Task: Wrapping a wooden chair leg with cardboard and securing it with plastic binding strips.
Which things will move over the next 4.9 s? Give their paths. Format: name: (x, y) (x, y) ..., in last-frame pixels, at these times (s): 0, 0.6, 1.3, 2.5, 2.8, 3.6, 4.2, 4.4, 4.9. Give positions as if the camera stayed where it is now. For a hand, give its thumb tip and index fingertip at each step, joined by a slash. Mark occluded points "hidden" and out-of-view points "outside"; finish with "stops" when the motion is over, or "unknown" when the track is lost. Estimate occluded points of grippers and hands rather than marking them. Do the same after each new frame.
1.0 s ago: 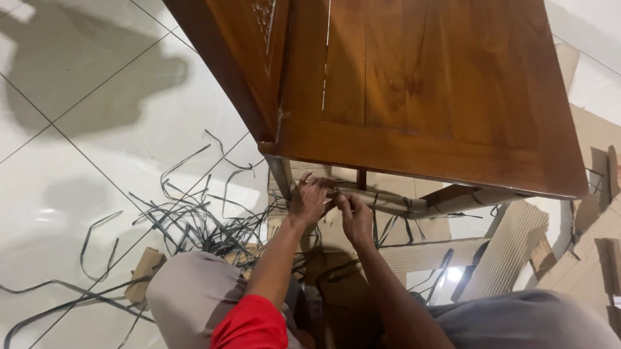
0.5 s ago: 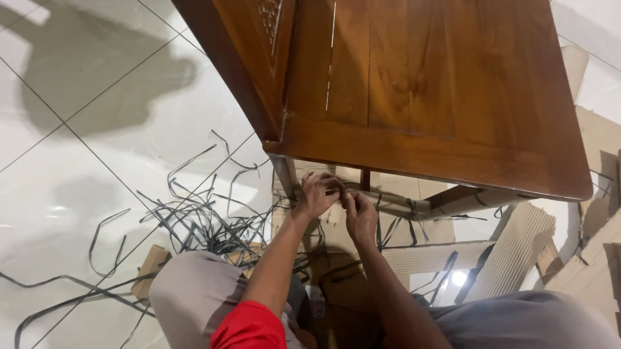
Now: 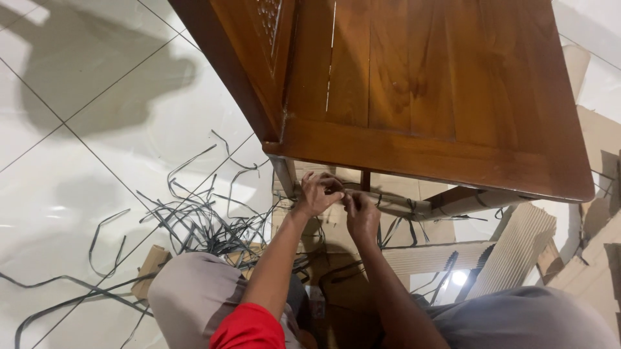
left hand: (343, 194)/(340, 191) (342, 187)/(340, 188) (336, 172)/(336, 179) (331, 168)/(335, 174) (334, 173)/(335, 178) (341, 195)/(337, 195) stops
right hand: (348, 197)/(348, 198) (348, 192)/(345, 202) (343, 201)/(344, 204) (344, 207)/(343, 201) (338, 199)/(335, 197) (346, 194)/(347, 196) (345, 198)/(348, 199) (344, 199)/(347, 199) (344, 194)/(342, 203)

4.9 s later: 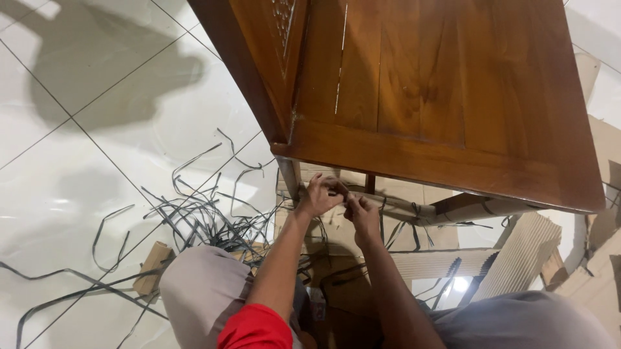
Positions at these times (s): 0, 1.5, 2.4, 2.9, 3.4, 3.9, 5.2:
bunch of black plastic strips: (213, 224) (213, 224) (213, 224) (213, 224) (196, 234) (189, 254) (200, 241)
left hand: (343, 196)/(343, 195) (336, 180)/(335, 184) (317, 253)/(323, 226) (288, 247)/(273, 219) (256, 254)/(233, 234) (236, 272)/(231, 276) (246, 130)/(275, 118)
right hand: (351, 195)/(348, 204) (344, 228)/(340, 224) (343, 259)/(340, 256) (356, 245)/(361, 238) (294, 266)/(294, 255) (280, 280)/(278, 272) (583, 191)/(586, 171)

